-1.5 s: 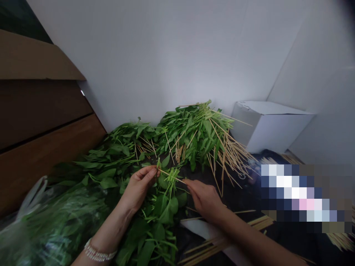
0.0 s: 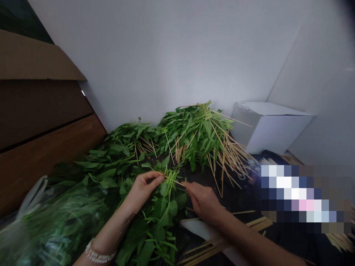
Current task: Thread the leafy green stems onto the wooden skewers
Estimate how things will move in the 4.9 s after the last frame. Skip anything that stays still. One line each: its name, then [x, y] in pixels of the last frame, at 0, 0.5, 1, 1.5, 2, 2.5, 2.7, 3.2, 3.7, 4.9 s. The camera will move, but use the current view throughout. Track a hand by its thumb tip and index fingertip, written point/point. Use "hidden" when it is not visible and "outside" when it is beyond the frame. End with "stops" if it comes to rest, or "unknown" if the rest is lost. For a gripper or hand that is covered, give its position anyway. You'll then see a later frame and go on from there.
wooden skewer with leafy greens: [173, 180] [192, 163] [189, 163] [182, 169] [178, 170] [174, 175] stops
leafy green stem: hidden hidden [165, 166] [152, 170] [147, 173] [147, 175] [146, 178] [155, 174] [157, 176] [159, 177]
left hand: [167, 177]/[166, 179] [155, 172]/[157, 171] [160, 178]/[166, 176] [153, 169]/[146, 159] [151, 167]/[152, 164] [146, 165]/[151, 158] [151, 166]/[152, 158] [156, 170]/[157, 166] [158, 172]/[157, 169] [159, 173]/[157, 171]
right hand: [190, 191]/[180, 185] [202, 175]/[198, 174] [201, 177]/[195, 176] [196, 181]/[191, 179] [195, 183]/[189, 181] [193, 187]/[185, 184] stops

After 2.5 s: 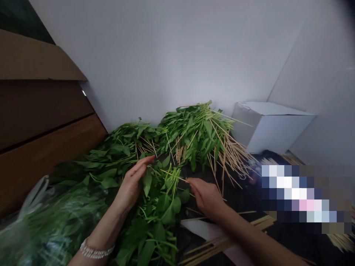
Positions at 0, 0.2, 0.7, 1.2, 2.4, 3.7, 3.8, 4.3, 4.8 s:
wooden skewer with leafy greens: [175, 175] [175, 175] [175, 175] [175, 176] [174, 178] [174, 180] [174, 179] [198, 154] [192, 158]
leafy green stem: [148, 174] [147, 178] [155, 174] [158, 176] [160, 177] [165, 179] [166, 178] hidden hidden
left hand: [147, 165]/[152, 158] [152, 166]/[152, 158] [157, 170]/[157, 166] [159, 172]/[158, 169] [160, 172]/[158, 171] [166, 178]/[164, 178] [165, 176]/[164, 176] [153, 180]/[154, 184] [157, 192]/[159, 194]
right hand: [193, 187]/[186, 184] [194, 187]/[185, 183] [194, 187]/[185, 183] [194, 188]/[184, 184] [193, 189]/[183, 184] [191, 191]/[181, 186] [192, 189]/[183, 185] [208, 171]/[202, 169] [204, 174]/[198, 171]

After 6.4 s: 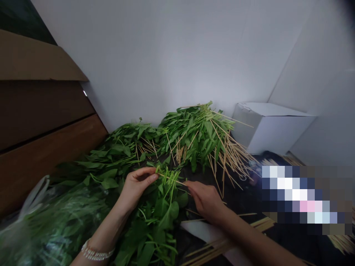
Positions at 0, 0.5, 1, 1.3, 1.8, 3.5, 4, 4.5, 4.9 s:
wooden skewer with leafy greens: [174, 180] [174, 181] [175, 181] [174, 182] [174, 182] [187, 147] [179, 152] [180, 152] [172, 156]
left hand: [158, 176]/[156, 171] [161, 177]/[156, 174] [157, 173]/[157, 172] [160, 175]/[159, 173] [161, 174]/[160, 173] [169, 192]/[168, 187] [160, 186]/[154, 159] [171, 188]/[172, 177] [198, 180]/[200, 177]
right hand: [193, 191]/[183, 185] [191, 193]/[182, 187] [191, 192]/[182, 187] [191, 194]/[181, 189] [191, 193]/[181, 189] [202, 175]/[197, 176] [195, 184]/[190, 183] [198, 183]/[192, 181] [197, 187]/[191, 185]

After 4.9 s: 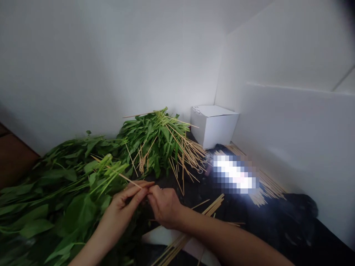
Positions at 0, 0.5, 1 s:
wooden skewer with leafy greens: [118, 173] [102, 158] [92, 153]
left hand: [147, 190]/[153, 186] [138, 181]/[142, 175] [129, 181]/[130, 172]

